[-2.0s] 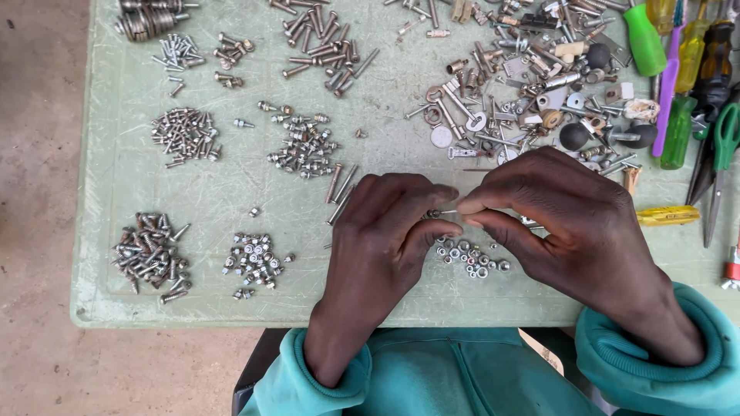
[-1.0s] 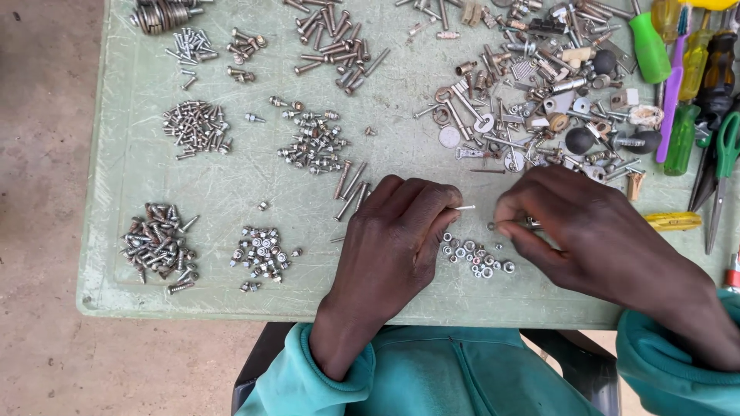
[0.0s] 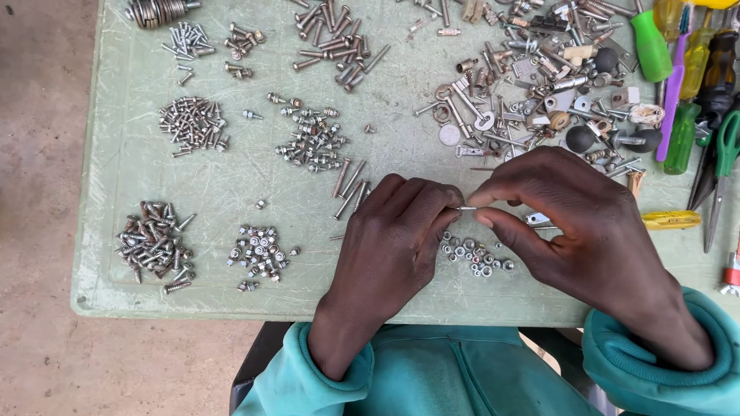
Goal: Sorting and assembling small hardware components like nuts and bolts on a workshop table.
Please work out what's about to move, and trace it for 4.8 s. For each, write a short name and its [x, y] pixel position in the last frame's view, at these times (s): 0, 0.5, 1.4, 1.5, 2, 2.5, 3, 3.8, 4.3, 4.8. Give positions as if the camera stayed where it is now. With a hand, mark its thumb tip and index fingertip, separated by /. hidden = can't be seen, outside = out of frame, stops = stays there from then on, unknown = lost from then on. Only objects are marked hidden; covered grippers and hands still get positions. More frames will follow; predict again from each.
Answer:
thin bolt stacked with washers: [465, 208] [460, 209] [463, 217] [462, 217] [462, 211] [463, 211] [455, 208] [480, 191] [485, 190] [497, 202]
small metal washer: hidden hidden hidden hidden hidden hidden hidden [499, 226] [504, 211] [510, 193]
left hand: [455, 212]/[456, 208] [450, 212]/[457, 203] [439, 221]/[458, 215] [438, 221]/[457, 218] [440, 218]/[461, 205] [460, 216]/[466, 202] [447, 212]/[457, 204] [481, 187]/[486, 179] [476, 185]/[490, 184] [493, 202]/[498, 203]
right hand: [480, 215]/[474, 198] [503, 210]/[495, 192] [480, 221]/[480, 220] [479, 223]/[480, 218] [520, 184]/[513, 171] [498, 219]/[513, 209] [495, 223]/[510, 214] [532, 235]/[510, 213] [500, 242]/[511, 237] [529, 196]/[512, 185]

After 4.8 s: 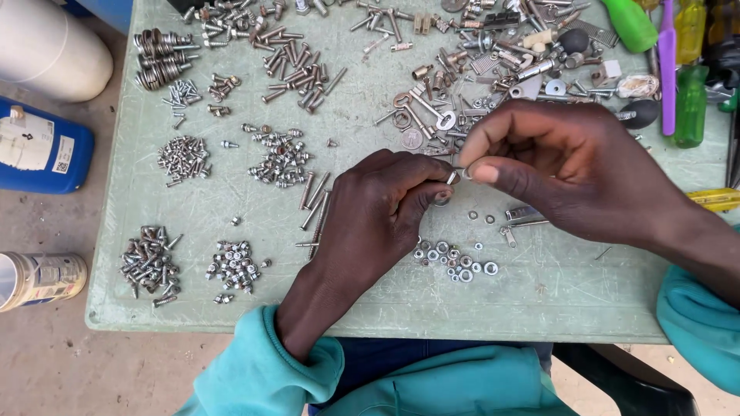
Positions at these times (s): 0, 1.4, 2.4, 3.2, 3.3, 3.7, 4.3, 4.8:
thin bolt stacked with washers: [449, 184] [456, 178] [467, 191] [466, 191] [471, 190] [474, 189] [469, 194] [475, 193]
small metal washer: [473, 215] hidden [469, 181] hidden hidden hidden hidden hidden
small metal washer: [489, 218] [489, 218] [489, 218] [493, 220] [494, 221] [502, 175] [475, 185] hidden
left hand: [443, 183]/[452, 185] [449, 184]/[450, 178] [457, 196]/[461, 194] [455, 194]/[470, 184] [449, 199]/[474, 183] [453, 198]/[478, 182] [456, 198]/[473, 185] [484, 199]/[489, 198]
right hand: [477, 171]/[463, 164] [498, 222]/[495, 216] [484, 185]/[462, 172] [498, 230]/[502, 223] [505, 228]/[516, 230] [511, 181]/[504, 171] [491, 184]/[479, 169] [545, 141]/[540, 122]

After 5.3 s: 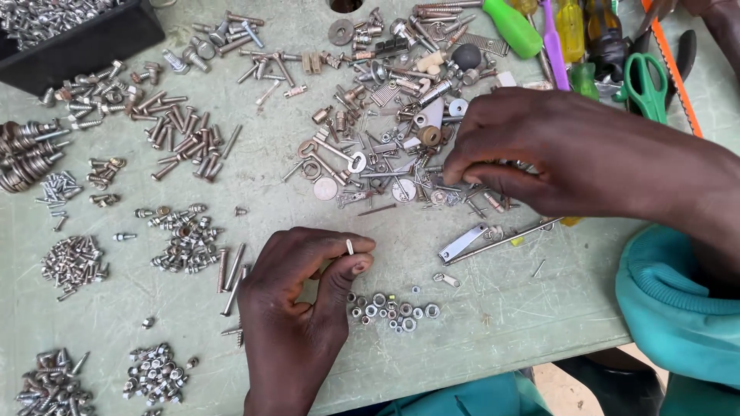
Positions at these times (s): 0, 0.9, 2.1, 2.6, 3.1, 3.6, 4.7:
thin bolt stacked with washers: [350, 248] [369, 257] [372, 257] [373, 258] [363, 259] [329, 258] [318, 264]
triangular metal plate: [431, 113] [431, 113] [431, 113] [431, 113] [443, 149] stops
left hand: [362, 251]/[367, 252] [369, 258]/[384, 245] [374, 254]/[385, 244] [334, 281]/[384, 240] [326, 298]/[379, 235] [356, 254]/[352, 266] [320, 256]/[332, 260]
right hand: [469, 181]/[445, 181] [567, 169]/[521, 193] [509, 104]/[480, 94] [542, 175]/[446, 148] [485, 124]/[443, 129] [501, 107]/[470, 110] [513, 59]/[491, 66]

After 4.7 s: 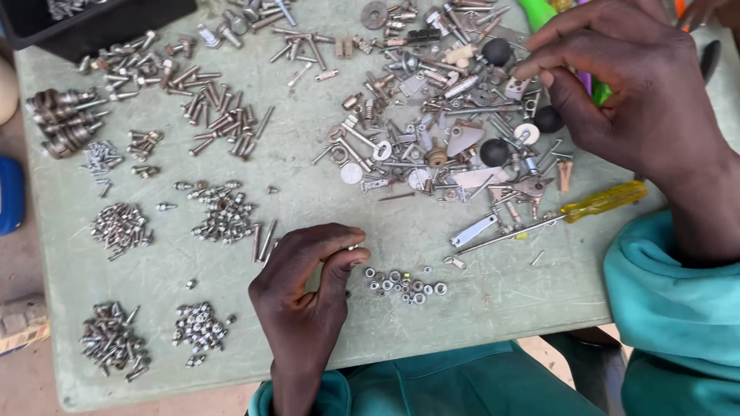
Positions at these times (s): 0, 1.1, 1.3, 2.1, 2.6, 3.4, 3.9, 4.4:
thin bolt stacked with washers: [350, 248] [356, 251] [355, 250] [361, 251] [365, 251] [367, 251] stops
flat metal strip: [480, 177] [480, 177] [480, 177] [480, 177] [480, 177] [485, 204] [474, 215] [474, 215]
brownish metal key: [532, 186] [571, 139] [580, 137] [571, 149] hidden hidden hidden hidden
left hand: [352, 242]/[363, 246] [358, 242]/[367, 246] [357, 241]/[368, 242] [367, 241]/[374, 240] [368, 241]/[375, 237] [372, 241]/[376, 238] [372, 242]/[379, 239] [364, 244]/[377, 233]
right hand: [544, 66]/[522, 71] [567, 161]/[579, 136] [582, 154]/[586, 136] [576, 221]/[574, 194] [503, 184]/[494, 157] [512, 213]/[521, 206] [491, 194]/[495, 183] [498, 194]/[503, 197]

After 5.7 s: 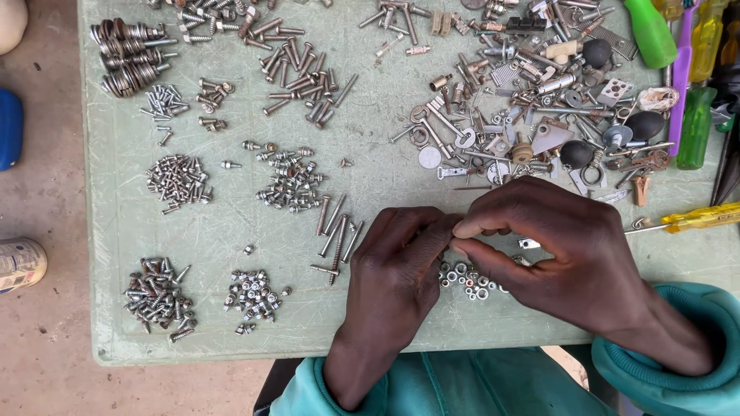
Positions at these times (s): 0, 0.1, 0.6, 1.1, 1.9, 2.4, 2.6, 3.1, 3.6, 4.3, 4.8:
thin bolt stacked with washers: [452, 235] [452, 235] [456, 237] [463, 236] [457, 206] [467, 211] [458, 206] [462, 210] [479, 222] [473, 240] [469, 227]
left hand: [436, 245]/[460, 221] [440, 246]/[459, 221] [444, 257]/[461, 230] [438, 247]/[468, 221] [462, 216]/[465, 164] [448, 216]/[467, 204] [422, 228]/[468, 195] [422, 229]/[473, 199] [453, 233]/[487, 214] [446, 236]/[489, 230] [428, 241]/[480, 205]
right hand: [453, 244]/[457, 232] [461, 234]/[458, 236] [461, 253]/[459, 266] [482, 241]/[471, 230] [476, 210]/[477, 198] [482, 217]/[482, 203] [549, 178]/[548, 157] [540, 196]/[537, 190] [496, 214]/[502, 206] [486, 256]/[505, 234] [494, 234]/[492, 218]

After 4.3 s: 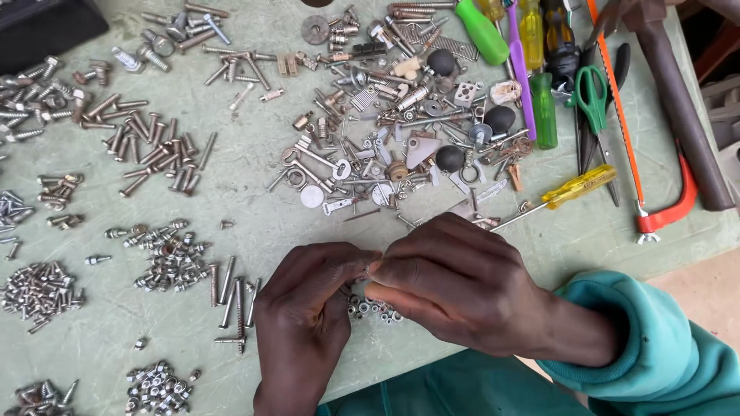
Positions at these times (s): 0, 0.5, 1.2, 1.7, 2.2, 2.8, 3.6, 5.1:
thin bolt stacked with washers: [363, 275] [353, 264] [350, 257] [351, 264] [353, 264] [364, 267] [357, 266] [329, 260]
left hand: [338, 277]/[375, 261] [327, 283]/[360, 239] [320, 283]/[354, 249] [330, 278]/[356, 257] [334, 278]/[357, 257] [339, 280]/[364, 263] [340, 283]/[365, 258] [319, 265]/[337, 244]
right hand: [367, 294]/[377, 269] [373, 268]/[367, 253] [460, 182]/[443, 167] [443, 168]/[452, 167] [452, 178]/[452, 176] [381, 274]/[376, 273] [377, 274]/[361, 263] [373, 289]/[384, 275]

